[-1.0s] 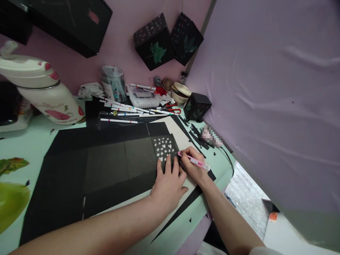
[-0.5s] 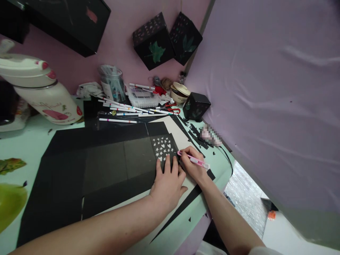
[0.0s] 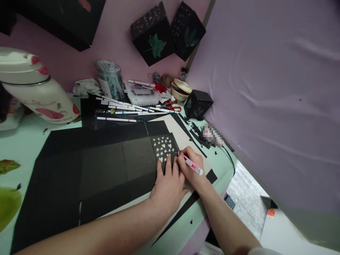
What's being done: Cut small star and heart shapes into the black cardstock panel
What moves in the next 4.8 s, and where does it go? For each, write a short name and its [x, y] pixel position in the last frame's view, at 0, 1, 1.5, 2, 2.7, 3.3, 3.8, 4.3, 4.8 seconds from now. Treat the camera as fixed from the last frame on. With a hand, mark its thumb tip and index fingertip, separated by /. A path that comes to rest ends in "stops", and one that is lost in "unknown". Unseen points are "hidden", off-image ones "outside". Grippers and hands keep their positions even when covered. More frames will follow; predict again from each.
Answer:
pink craft knife pen: [191, 163] [195, 162] [194, 163] [196, 162] [193, 138] [194, 142] [194, 142] stops
right hand: [180, 154]/[181, 157] [184, 152]/[182, 157] [183, 153]/[181, 158] [184, 152]/[182, 157] [184, 144]/[181, 144] [185, 150]/[183, 149] stops

